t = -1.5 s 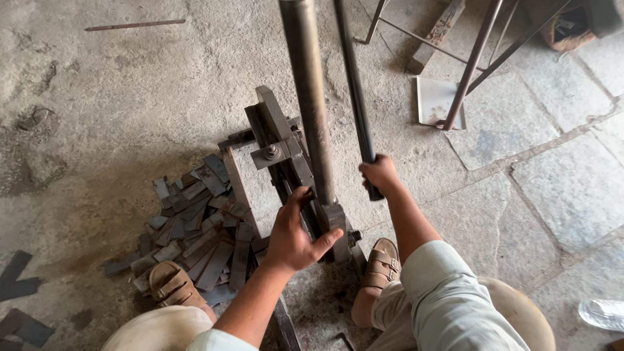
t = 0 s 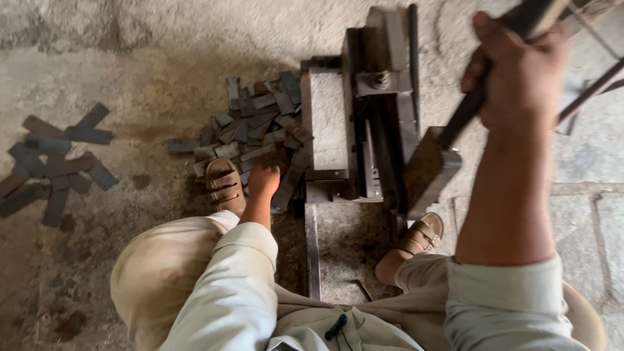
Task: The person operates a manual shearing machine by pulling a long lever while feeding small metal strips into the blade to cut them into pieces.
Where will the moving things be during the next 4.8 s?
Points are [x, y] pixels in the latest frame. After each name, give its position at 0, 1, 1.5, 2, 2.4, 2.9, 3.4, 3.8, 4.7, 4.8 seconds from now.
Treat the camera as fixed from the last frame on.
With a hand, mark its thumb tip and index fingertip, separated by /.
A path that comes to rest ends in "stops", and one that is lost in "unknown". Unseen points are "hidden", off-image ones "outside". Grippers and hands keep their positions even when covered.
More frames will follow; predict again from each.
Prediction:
long steel shear lever: [483, 96] [506, 89] [496, 98] [491, 103] [491, 104] [497, 100] [494, 99] [535, 169] [482, 97] [477, 91]
rusty flat metal strip: hidden hidden [341, 142] [362, 132] [361, 132] [359, 132] [357, 130] [349, 127] [346, 142] [349, 136]
left hand: [277, 163]/[269, 165] [293, 201]/[281, 189] [336, 167]/[323, 144] [351, 156]/[335, 130] [350, 156]/[335, 130] [350, 155]/[334, 130] [352, 153]/[336, 128] [351, 152]/[337, 131] stops
right hand: [487, 30]/[510, 40] [509, 30]/[523, 44] [508, 26]/[505, 39] [487, 31]/[485, 47] [493, 26]/[488, 52] [502, 27]/[503, 47] [500, 22]/[502, 42] [525, 145]/[535, 169] [480, 27]/[490, 46] [479, 15]/[481, 32]

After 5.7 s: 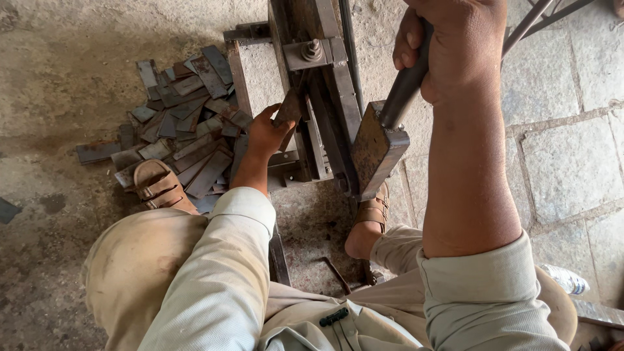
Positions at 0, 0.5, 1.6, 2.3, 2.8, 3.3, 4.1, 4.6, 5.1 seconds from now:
long steel shear lever: [414, 70] [418, 76] [421, 55] [444, 84] [413, 81] [401, 79] [399, 78] [472, 253] [448, 82]
rusty flat metal strip: [290, 112] [289, 114] outside outside hidden hidden hidden hidden hidden
gray flat metal strip: hidden hidden hidden hidden [249, 132] [285, 118] [283, 117] [284, 123] [276, 134]
left hand: [292, 123]/[280, 104] [294, 120]/[281, 102] [90, 137]/[82, 150] [249, 190]/[237, 180] [257, 158]/[235, 135] [291, 139]/[269, 119] [289, 137]/[266, 118] [294, 140]/[269, 130] [264, 135]/[265, 132]
right hand: outside/[419, 4] outside/[431, 19] outside/[431, 4] [453, 17]/[457, 36] outside/[410, 10] outside/[401, 26] outside/[400, 25] [462, 209]/[461, 227] [434, 38]/[454, 39]

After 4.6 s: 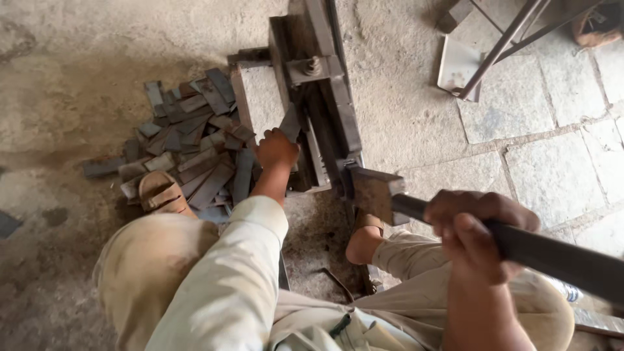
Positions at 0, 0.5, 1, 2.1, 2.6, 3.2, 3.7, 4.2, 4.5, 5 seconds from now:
long steel shear lever: [478, 232] [459, 85] [434, 77] [473, 211] [418, 78] [455, 114] [459, 120] [428, 82] [426, 85] [421, 87]
gray flat metal strip: [291, 123] [281, 134] [287, 123] [288, 121] [139, 101] hidden hidden hidden hidden hidden
gray flat metal strip: hidden hidden hidden hidden hidden hidden [221, 153] [292, 136] [280, 131] [294, 120]
left hand: [299, 140]/[276, 129] [270, 134]/[270, 131] [276, 126]/[278, 122] [277, 129]/[278, 123] [136, 118]/[139, 117] [223, 180]/[215, 171] [231, 159]/[208, 144] [295, 161]/[275, 129] [290, 151]/[267, 121] [298, 143]/[281, 111]
right hand: [470, 194]/[469, 210] [448, 46]/[466, 48] [424, 15]/[441, 25] [475, 193]/[470, 215] [428, 11]/[430, 24] [470, 100]/[471, 101] [477, 86]/[478, 97] [433, 1]/[435, 12] [426, 1]/[428, 19] [437, 15]/[431, 32]

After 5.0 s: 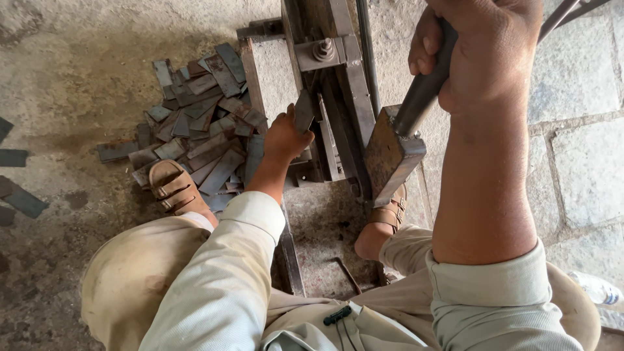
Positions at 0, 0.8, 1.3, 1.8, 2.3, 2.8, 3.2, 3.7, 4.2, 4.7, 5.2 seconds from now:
long steel shear lever: [431, 78] [491, 131] [488, 141] [493, 204] [485, 100] [431, 65] [426, 72] [423, 72] [423, 71] [475, 263] [446, 69]
gray flat metal strip: [304, 111] [308, 108] [308, 110] [305, 106] [294, 111] [301, 111] [302, 105] [302, 106] [303, 106] [300, 111] [230, 107]
left hand: [309, 135]/[290, 102] [315, 130]/[295, 105] [315, 132]/[297, 108] [313, 131]/[293, 103] [289, 127]/[285, 116] [307, 134]/[292, 101] [305, 130]/[291, 95] [306, 130]/[292, 96] [307, 129]/[291, 94] [307, 132]/[291, 99] [242, 127]/[215, 98]
right hand: outside/[442, 11] [493, 87]/[502, 107] [484, 102]/[498, 125] [499, 187]/[527, 215] [467, 64]/[477, 83] outside outside/[430, 7] outside/[426, 14] outside/[428, 13] [473, 241]/[477, 265] [460, 11]/[461, 14]

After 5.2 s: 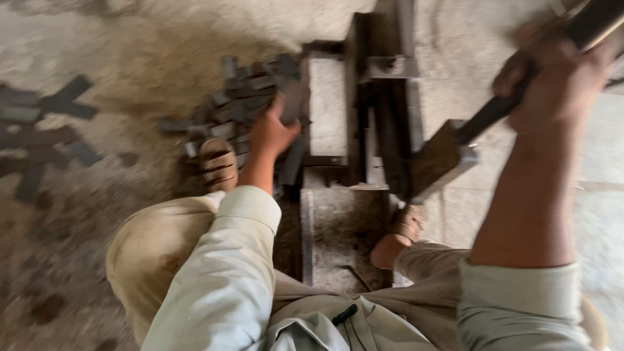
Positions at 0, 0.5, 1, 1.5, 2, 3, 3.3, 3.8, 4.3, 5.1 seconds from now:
long steel shear lever: [517, 93] [527, 112] [565, 169] [555, 156] [535, 101] [504, 99] [504, 98] [506, 95] [506, 92] [540, 148]
blue-gray flat metal strip: hidden hidden hidden [275, 151] [333, 113] [349, 120] [349, 121] [349, 120] [348, 119] [338, 126]
left hand: [298, 122]/[280, 92] [267, 146]/[253, 141] [278, 175]/[264, 158] [277, 162]/[258, 147] [335, 134]/[323, 105] [350, 141]/[338, 112] [351, 141]/[338, 113] [352, 141]/[338, 112] [351, 139]/[337, 112] [339, 132]/[337, 127]
right hand: [540, 46]/[541, 48] [549, 49]/[542, 68] [588, 103]/[581, 114] [581, 95]/[575, 105] [575, 48]/[567, 65] [541, 39]/[523, 57] [539, 32]/[520, 56] [540, 31]/[523, 53] [539, 21]/[525, 42] [545, 119]/[547, 146]

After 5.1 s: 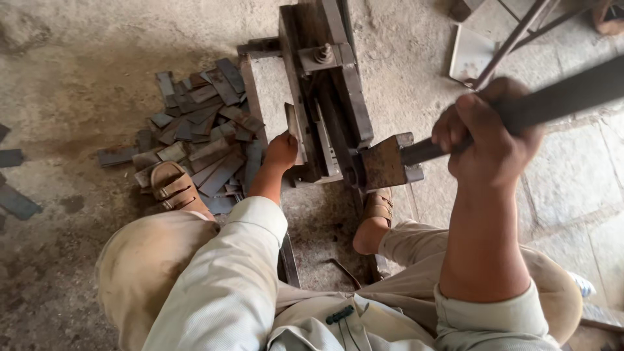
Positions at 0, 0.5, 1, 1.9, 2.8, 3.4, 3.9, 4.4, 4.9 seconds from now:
long steel shear lever: [473, 129] [461, 89] [425, 76] [425, 82] [449, 117] [459, 91] [462, 120] [439, 76] [429, 67]
blue-gray flat metal strip: [293, 127] [291, 114] [296, 118] [301, 114] [220, 110] hidden hidden hidden hidden
dark flat metal strip: hidden hidden hidden hidden hidden hidden hidden [251, 118] [298, 122]
left hand: [294, 134]/[292, 128] [302, 128]/[284, 115] [300, 135]/[284, 111] [305, 133]/[288, 109] [232, 129]/[208, 119] [238, 170]/[222, 158] [239, 175]/[224, 157] [266, 135]/[244, 112] [304, 142]/[283, 112]
right hand: [472, 101]/[478, 125] [454, 45]/[466, 63] [434, 7]/[429, 31] [443, 20]/[442, 43] [468, 79]/[473, 88] [444, 45]/[441, 62] [438, 75]/[436, 85] [448, 28]/[446, 36] [440, 3]/[442, 12]

